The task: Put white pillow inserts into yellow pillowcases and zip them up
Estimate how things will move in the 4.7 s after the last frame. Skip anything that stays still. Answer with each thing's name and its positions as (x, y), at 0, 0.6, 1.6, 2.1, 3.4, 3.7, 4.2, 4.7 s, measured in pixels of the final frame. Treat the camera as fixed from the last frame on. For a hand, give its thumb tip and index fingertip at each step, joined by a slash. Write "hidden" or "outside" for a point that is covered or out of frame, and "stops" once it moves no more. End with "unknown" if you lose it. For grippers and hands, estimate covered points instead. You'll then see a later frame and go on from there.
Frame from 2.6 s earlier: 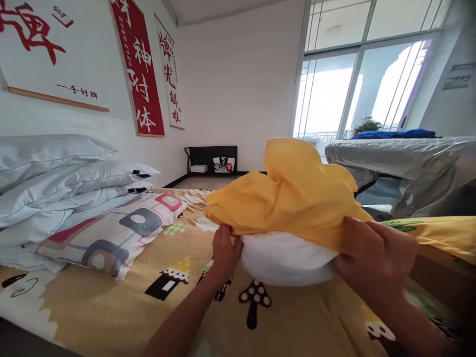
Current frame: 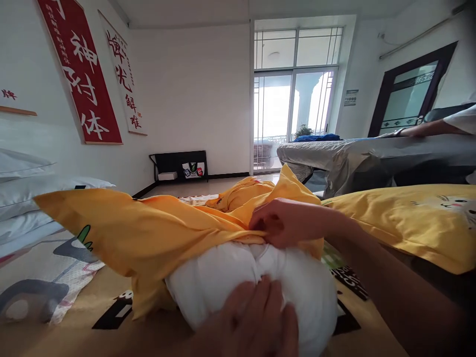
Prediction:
white pillow insert: (253, 288) (251, 263) (248, 242) (239, 219) (194, 237) (193, 245) (189, 239) (164, 233)
yellow pillowcase: (178, 230) (182, 211) (223, 242) (223, 244) (183, 273) (185, 273) (181, 277) (181, 273)
left hand: (281, 324)/(287, 310) (267, 242)/(264, 235) (210, 218)/(210, 221) unknown
right hand: (269, 240)/(254, 239) (256, 197)/(254, 197) (277, 208)/(276, 208) (271, 188)/(272, 188) (240, 233)/(241, 231) (242, 233)/(240, 232) (247, 235)/(251, 230) (226, 210)/(223, 205)

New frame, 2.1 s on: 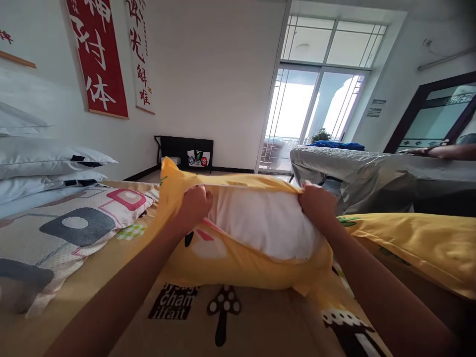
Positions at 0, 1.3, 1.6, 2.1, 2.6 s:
white pillow insert: (257, 223) (204, 236) (200, 243) (198, 237) (173, 230)
yellow pillowcase: (234, 248) (189, 277) (189, 276) (186, 282) (189, 281)
right hand: (304, 194)/(302, 194) (255, 238)/(255, 235) (255, 237)/(252, 236) (265, 244)/(269, 238) (252, 213)/(246, 206)

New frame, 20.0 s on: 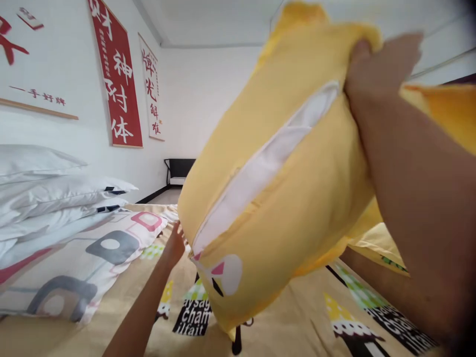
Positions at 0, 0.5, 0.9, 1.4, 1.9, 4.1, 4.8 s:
white pillow insert: (264, 167) (239, 235) (232, 245) (224, 260) (224, 258) hidden (225, 250)
yellow pillowcase: (283, 183) (239, 264) (232, 269) (224, 274) (225, 269) (224, 270) (230, 290)
right hand: outside/(424, 18) (320, 221)/(316, 228) unknown

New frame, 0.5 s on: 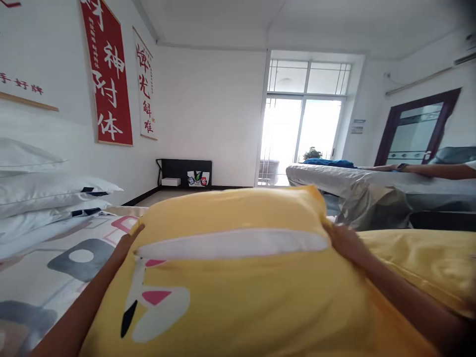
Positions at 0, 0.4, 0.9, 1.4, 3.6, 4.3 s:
white pillow insert: (234, 243) (227, 255) (217, 272) (218, 271) hidden (219, 262)
yellow pillowcase: (234, 278) (227, 283) (218, 290) (219, 285) (218, 287) (224, 312)

